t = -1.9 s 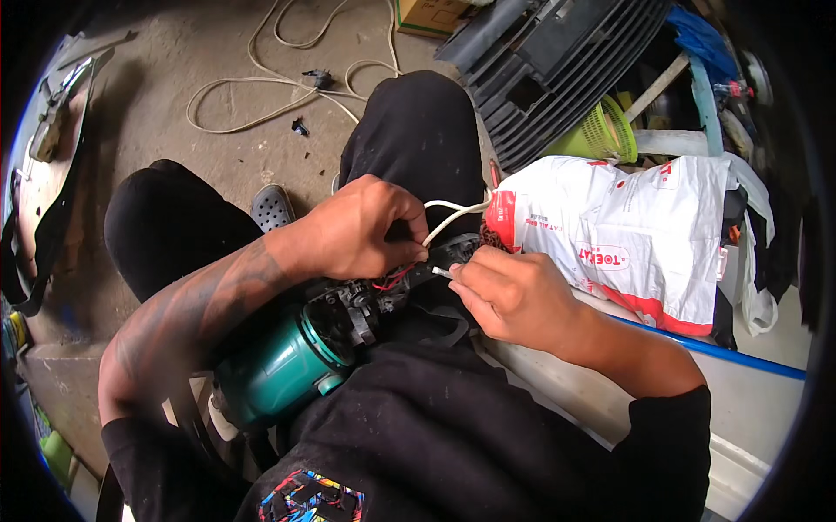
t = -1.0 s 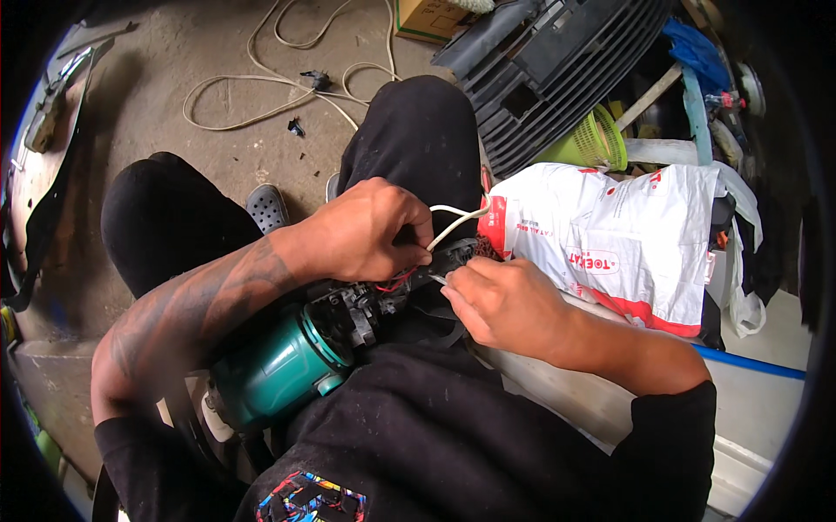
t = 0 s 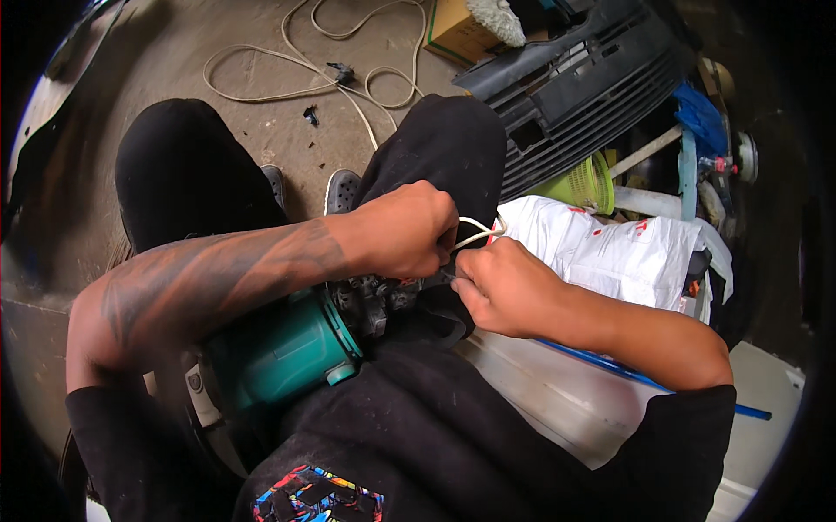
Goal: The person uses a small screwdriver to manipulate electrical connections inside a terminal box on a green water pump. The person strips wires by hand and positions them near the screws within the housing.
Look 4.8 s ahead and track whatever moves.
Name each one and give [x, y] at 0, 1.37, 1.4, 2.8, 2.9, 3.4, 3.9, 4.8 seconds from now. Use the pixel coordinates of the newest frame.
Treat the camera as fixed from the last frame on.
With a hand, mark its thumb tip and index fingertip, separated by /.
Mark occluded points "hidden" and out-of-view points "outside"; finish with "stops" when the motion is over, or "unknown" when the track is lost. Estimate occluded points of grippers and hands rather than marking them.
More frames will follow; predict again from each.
thin metal screwdriver: hidden [570, 272] [568, 283] [516, 326] [513, 326] [506, 328] [507, 328] [512, 312]
left hand: [434, 251]/[440, 248] [431, 264]/[430, 250] [431, 263]/[430, 249] [432, 265]/[430, 249] [432, 265]/[431, 250] [434, 264]/[435, 252] [434, 263]/[434, 252] [431, 270]/[425, 256]
right hand: [463, 285]/[476, 284] [608, 281]/[616, 269] [602, 296]/[610, 283] [532, 344]/[534, 330] [525, 348]/[528, 333] [521, 348]/[523, 336] [519, 350]/[524, 339] [529, 331]/[530, 323]

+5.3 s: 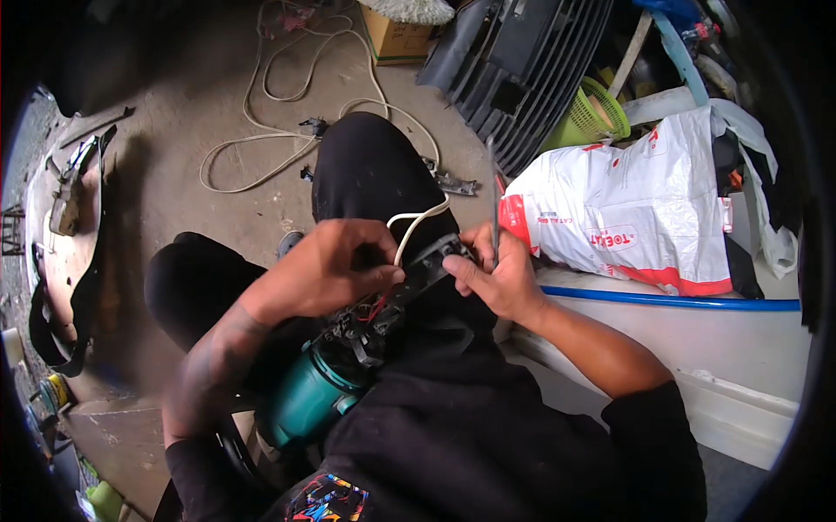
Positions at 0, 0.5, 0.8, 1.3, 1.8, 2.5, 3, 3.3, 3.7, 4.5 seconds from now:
thin metal screwdriver: [495, 209] [477, 221] [541, 148] [519, 263] [515, 272] [505, 290] stops
white power cord: [413, 226] [423, 227] [431, 227] [439, 221] [439, 224] [431, 229] stops
left hand: [399, 277]/[388, 269] [408, 267]/[397, 260] [413, 263]/[404, 251] [418, 260]/[411, 249] [420, 262]/[413, 249] [413, 270]/[409, 257] [415, 268]/[413, 257] [417, 265]/[410, 254] [417, 266]/[413, 253] [411, 267]/[417, 257]
right hand: [449, 261]/[478, 256] [457, 264]/[474, 245] [543, 189]/[532, 152] [521, 288]/[504, 270] [502, 288]/[486, 272] [482, 293]/[480, 289] [494, 297]/[480, 289] [491, 297]/[480, 286] stops

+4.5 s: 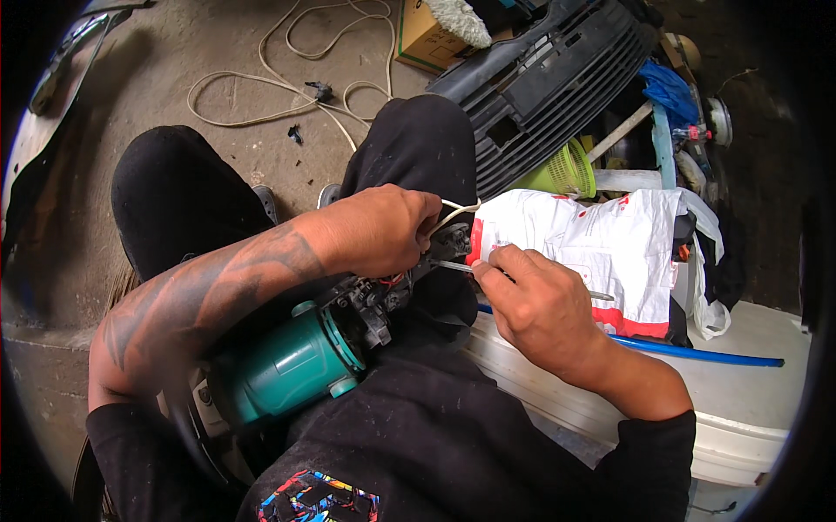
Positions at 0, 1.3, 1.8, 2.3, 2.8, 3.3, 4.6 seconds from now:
thin metal screwdriver: [519, 279] [519, 273] [446, 267] [529, 259] [529, 262] [528, 262] [442, 257]
right hand: [492, 287]/[491, 274] [485, 276]/[488, 270] [447, 264]/[462, 291] [480, 281]/[482, 274] [478, 275]/[479, 264] [471, 280]/[480, 273] [458, 253]/[466, 256]

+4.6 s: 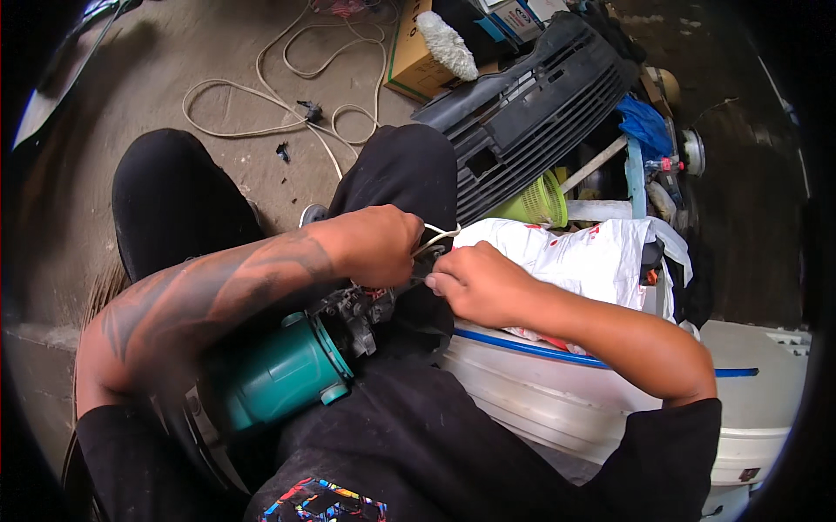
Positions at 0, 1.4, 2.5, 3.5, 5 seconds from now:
thin metal screwdriver: [423, 279] [435, 293] [493, 293] [494, 294] [500, 293]
left hand: [399, 266]/[393, 257] [407, 265]/[405, 255] [397, 266]/[395, 240] [400, 286]/[407, 251] [397, 281]/[416, 249]
right hand: [439, 276]/[445, 279] [434, 299]/[432, 286] [454, 295]/[455, 283] stops

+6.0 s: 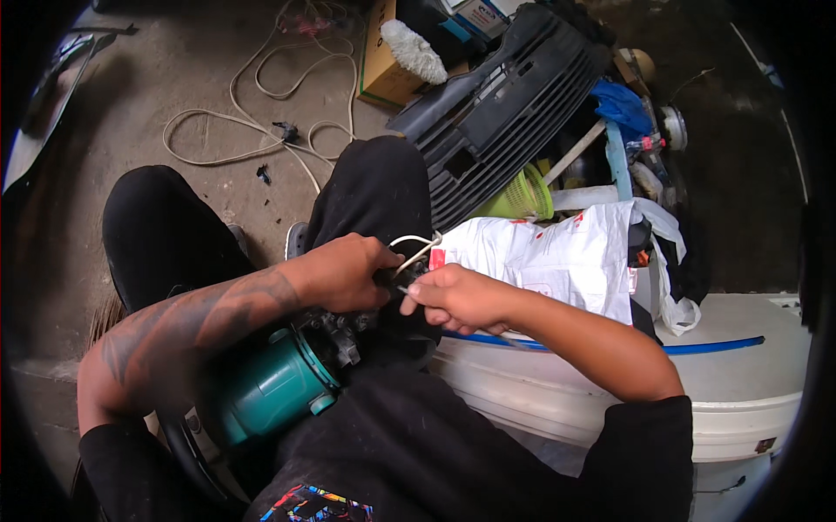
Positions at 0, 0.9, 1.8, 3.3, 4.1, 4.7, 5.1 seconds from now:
thin metal screwdriver: [410, 292] [478, 288] [481, 295] hidden [520, 279] [494, 302] [481, 312]
left hand: [381, 295]/[401, 270] [380, 301]/[395, 271] [383, 297]/[394, 275] [386, 300]/[396, 271] [394, 277]/[398, 265] [395, 274]/[399, 265] [397, 290]/[419, 286]
right hand: [415, 300]/[410, 317] [419, 299]/[426, 291] [423, 304]/[419, 294] [445, 282]/[438, 281] [568, 326]/[533, 294] [525, 319]/[516, 307] [501, 321]/[501, 311]

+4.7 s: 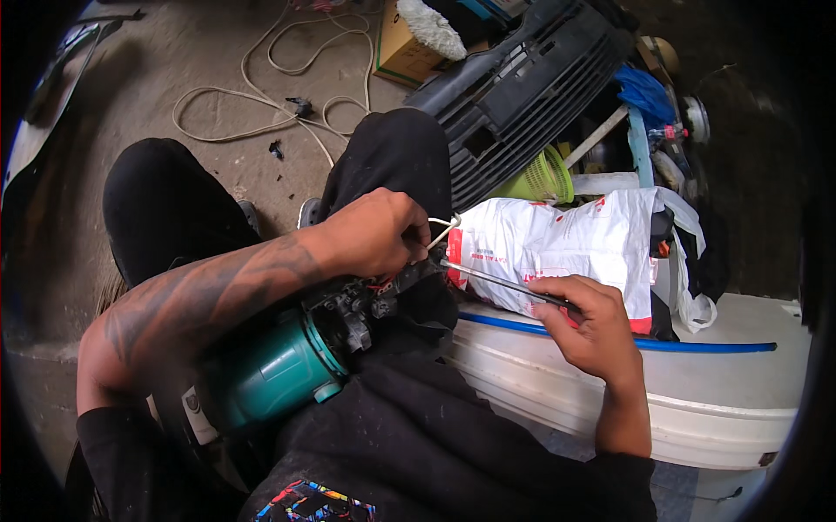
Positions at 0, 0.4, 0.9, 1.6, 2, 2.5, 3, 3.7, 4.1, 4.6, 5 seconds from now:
thin metal screwdriver: [516, 286] [502, 296] [501, 291] [497, 293] [497, 295] [496, 296] [474, 276] [470, 276] [485, 278] stops
left hand: [413, 252]/[418, 243] [415, 268]/[438, 265] [406, 261]/[436, 225] [408, 292]/[389, 247] [408, 287]/[388, 249] [407, 286]/[391, 247] [405, 286]/[377, 261] [410, 283]/[381, 265] [407, 282]/[385, 268] [406, 287]/[383, 266] [407, 291]/[382, 266]
right hand: [548, 306]/[539, 293] [522, 306]/[523, 296] [523, 304]/[522, 296] [526, 306]/[523, 300] [524, 307]/[523, 302] [518, 309]/[517, 301] [496, 290]/[502, 288] [487, 288]/[500, 288] [497, 289]/[515, 288] [498, 290]/[506, 283] [499, 289]/[504, 284]

